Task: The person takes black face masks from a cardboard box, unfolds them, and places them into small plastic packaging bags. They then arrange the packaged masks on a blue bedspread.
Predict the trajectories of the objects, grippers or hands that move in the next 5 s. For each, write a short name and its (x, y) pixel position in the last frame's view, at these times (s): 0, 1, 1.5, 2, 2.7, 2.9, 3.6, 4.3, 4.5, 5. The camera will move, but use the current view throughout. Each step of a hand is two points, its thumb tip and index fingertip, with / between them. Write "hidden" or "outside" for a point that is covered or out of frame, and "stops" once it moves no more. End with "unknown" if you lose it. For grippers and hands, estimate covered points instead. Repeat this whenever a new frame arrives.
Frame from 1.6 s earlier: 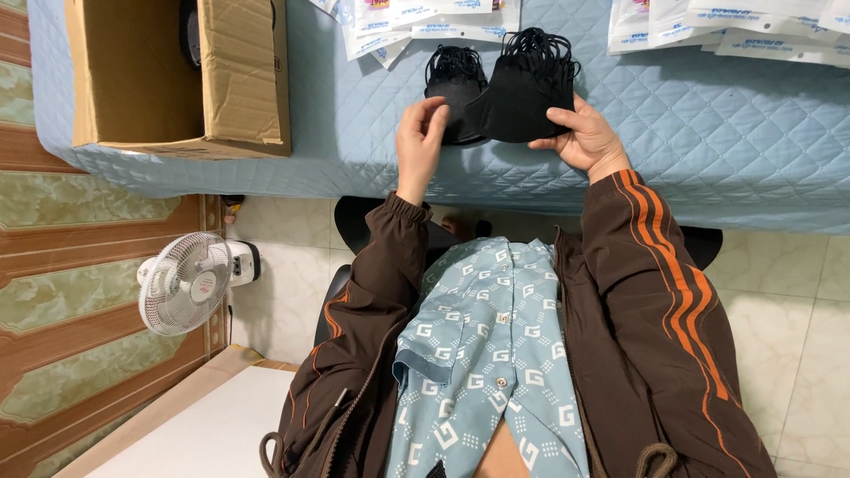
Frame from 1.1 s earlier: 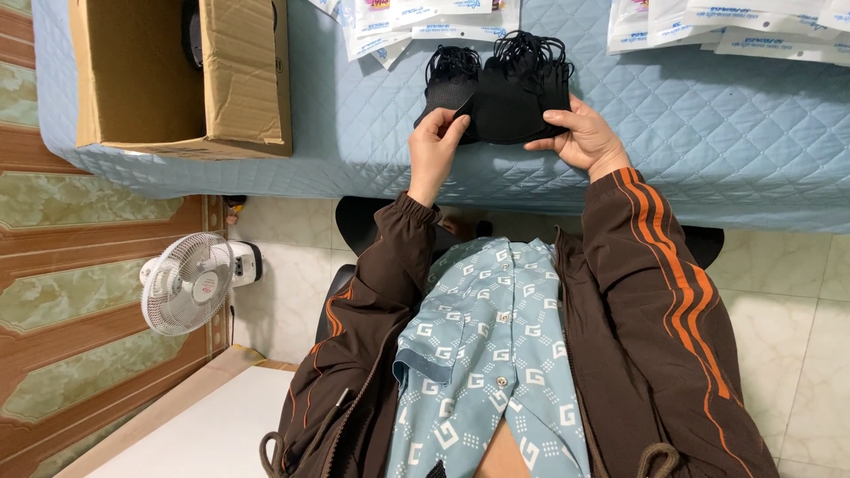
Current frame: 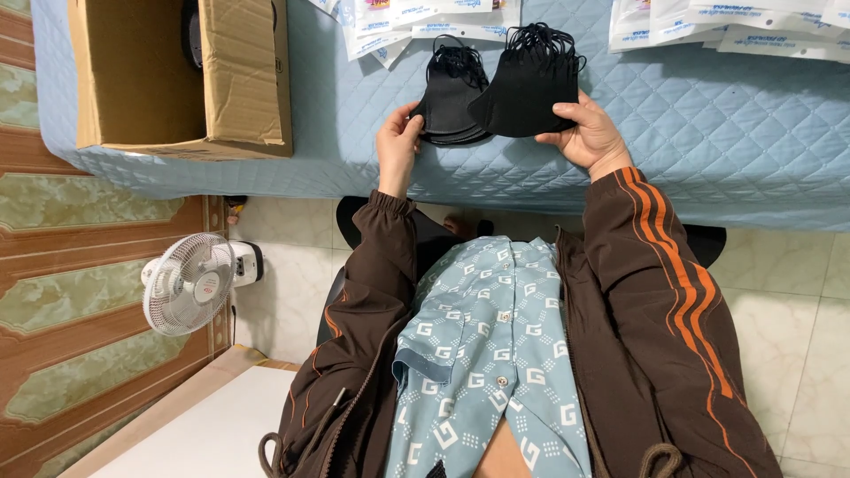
black face mask: hidden (509, 104) (496, 103) (452, 92) hidden hidden hidden hidden hidden hidden
black face mask: hidden hidden hidden hidden hidden hidden (492, 101) (451, 95) (452, 97) hidden
left hand: (417, 116)/(421, 105) (474, 120)/(466, 129) (459, 118)/(454, 102) (425, 115)/(418, 99) (427, 115)/(410, 96) (457, 108)/(453, 93) (462, 116)/(462, 106) (427, 116)/(423, 98) (428, 119)/(423, 98) (465, 109)/(462, 95)
right hand: (554, 108)/(554, 84) (545, 115)/(552, 82) (547, 114)/(547, 83) (560, 105)/(555, 78) (550, 112)/(547, 81) (548, 114)/(548, 82) (546, 113)/(541, 85) (558, 103)/(550, 82) (567, 92)/(549, 83) (550, 109)/(543, 85)

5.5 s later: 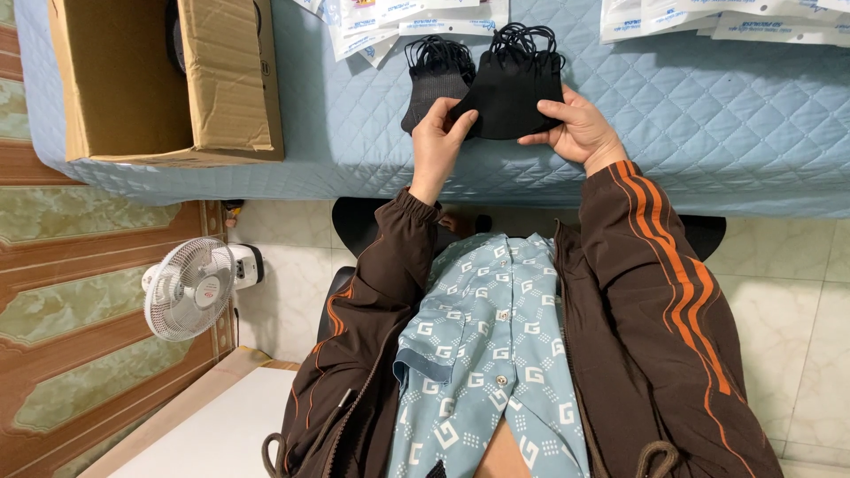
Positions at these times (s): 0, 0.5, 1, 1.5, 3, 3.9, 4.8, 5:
bunch of black face masks: (517, 93) (525, 94) (524, 83) (520, 89) (527, 87) (525, 87) (530, 89) (535, 87)
black face mask: (505, 98) (454, 70) (438, 94) hidden hidden hidden hidden hidden
left hand: (474, 112)/(465, 117) (423, 97)/(419, 82) (413, 112)/(411, 101) (423, 102)/(417, 90) (399, 99)/(395, 83) (446, 115)/(408, 69) (463, 115)/(463, 115) (454, 113)/(453, 106)
right hand: (537, 105)/(530, 83) (539, 104)/(539, 75) (547, 97)/(542, 73) (540, 104)/(536, 75) (548, 97)/(540, 74) (552, 90)/(541, 78) (541, 101)/(533, 77) (541, 100)/(533, 74)

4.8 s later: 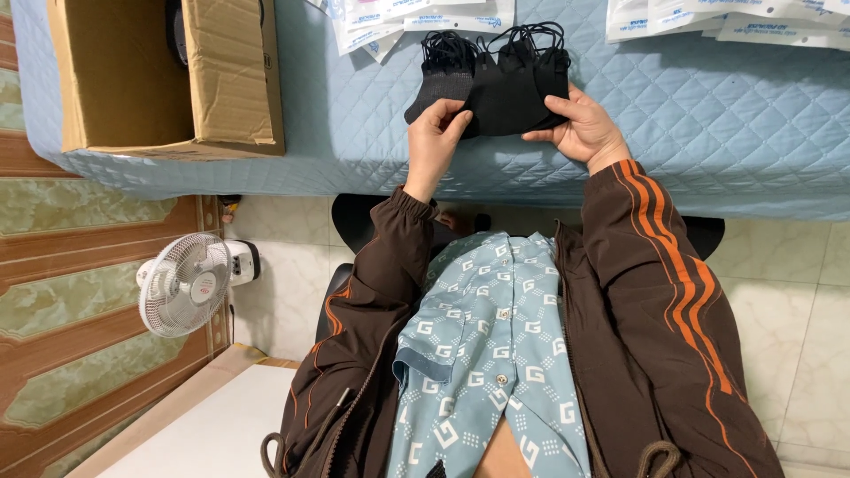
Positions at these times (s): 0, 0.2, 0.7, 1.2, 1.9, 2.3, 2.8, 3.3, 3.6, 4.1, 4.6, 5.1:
bunch of black face masks: (534, 88) (539, 86) (530, 87) (529, 89) (522, 98) (537, 93) (529, 88) (526, 90) (521, 96) stops
black face mask: (505, 97) (496, 94) (445, 82) (448, 93) hidden hidden hidden hidden hidden hidden hidden hidden
black face mask: hidden hidden hidden hidden (512, 103) (497, 101) (440, 77) (448, 94) hidden hidden hidden hidden
black face mask: hidden hidden hidden hidden hidden hidden hidden hidden hidden (509, 104) (449, 63) (449, 101)
left hand: (467, 113)/(467, 113) (458, 111)/(457, 104) (417, 105)/(416, 93) (417, 113)/(417, 92) (479, 119)/(472, 124) (461, 117)/(458, 104) (409, 100)/(406, 82) (422, 114)/(417, 93) (442, 104)/(439, 87) (472, 116)/(472, 119) (413, 93)/(412, 80) (420, 114)/(418, 97)
right hand: (544, 100)/(537, 76) (545, 99)/(537, 73) (551, 96)/(543, 69) (551, 96)/(541, 69) (547, 100)/(535, 82) (547, 98)/(533, 78) (562, 83)/(541, 74) (553, 96)/(543, 69) (546, 102)/(534, 79) (544, 102)/(531, 82) (546, 101)/(538, 76) (550, 97)/(540, 73)

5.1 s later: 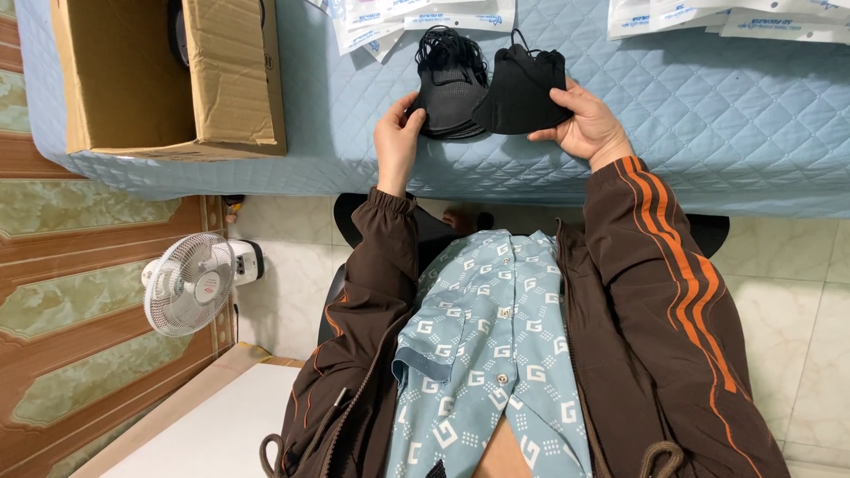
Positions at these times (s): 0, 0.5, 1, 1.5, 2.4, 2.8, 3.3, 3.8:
bunch of black face masks: (523, 94) (521, 96) (540, 91) (525, 95) (524, 97) (527, 90) (527, 87) (525, 82)
black face mask: hidden hidden (502, 97) (447, 80) hidden hidden hidden hidden
black face mask: hidden hidden hidden hidden (515, 101) (502, 93) (460, 66) (443, 90)
left hand: (420, 111)/(418, 94) (467, 110)/(465, 96) (461, 115)/(461, 97) (415, 104)/(414, 87) (487, 117)/(483, 98) (465, 114)/(469, 107) (413, 96)/(416, 78) (404, 115)/(409, 103)
right hand: (550, 93)/(540, 69) (548, 95)/(535, 74) (549, 94)/(534, 72) (551, 92)/(535, 69) (550, 93)/(533, 73) (547, 96)/(526, 87) (549, 94)/(535, 76) (555, 88)/(544, 68)

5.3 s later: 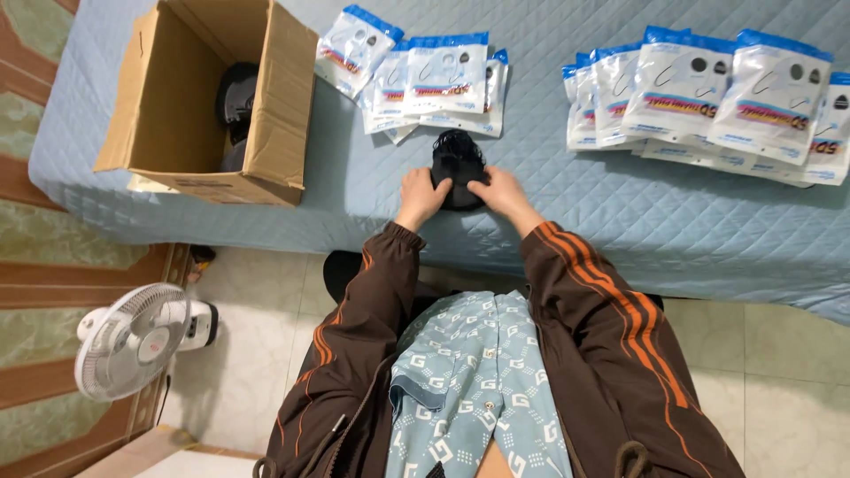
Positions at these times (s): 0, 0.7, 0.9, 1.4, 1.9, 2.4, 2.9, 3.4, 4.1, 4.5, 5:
stack of black face masks: (458, 173) (475, 191) (485, 202) (543, 263) (585, 305) (597, 290) (604, 273) (659, 222) (791, 55) (539, 157) (423, 179)
left hand: (452, 180)/(432, 174) (448, 197)/(442, 152) (473, 196)/(441, 154) (481, 223)/(455, 177) (484, 260)/(487, 214) (484, 255)/(484, 209) (490, 239)/(489, 217) (483, 212)/(466, 182) (484, 213)/(470, 178) (466, 201)/(445, 160) (423, 192)/(409, 173)
right hand: (462, 186)/(481, 170) (463, 194)/(477, 167) (466, 188)/(474, 173) (465, 235)/(468, 194) (480, 256)/(481, 211) (481, 259)/(484, 219) (491, 257)/(494, 221) (554, 200)/(556, 187) (727, 69)/(733, 74) (497, 176)/(500, 160) (431, 162)/(434, 145)

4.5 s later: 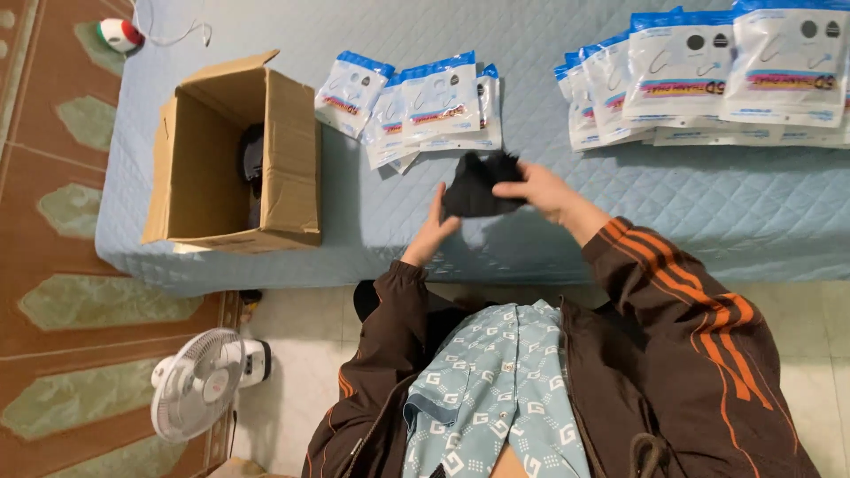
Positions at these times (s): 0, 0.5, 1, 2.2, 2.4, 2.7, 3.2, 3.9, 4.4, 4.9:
stack of black face masks: (482, 186) (421, 222) (416, 215) (456, 245) (465, 253) (459, 253) (468, 263) (469, 280) hidden hidden
white and blue plastic bag: (440, 97) (440, 97) (442, 101) (510, 190) (505, 197) (514, 202) (511, 198) (506, 217) (486, 233) (486, 235)
left hand: (465, 219)/(442, 180) (424, 216)/(411, 198) (418, 209)/(402, 195) (456, 241)/(448, 222) (466, 248)/(461, 231) (465, 248)/(457, 224) (465, 249)/(459, 227) (469, 254)/(453, 224) (464, 245)/(465, 228) (481, 255)/(480, 235)
right hand: (490, 190)/(493, 172) (428, 186)/(429, 168) (466, 119)/(466, 125) (489, 234)/(499, 233) (492, 234)/(494, 236) (494, 230)/(504, 238) (484, 241)/(493, 245) (470, 258)/(481, 262) (459, 278)/(470, 279) (459, 284)/(469, 285)

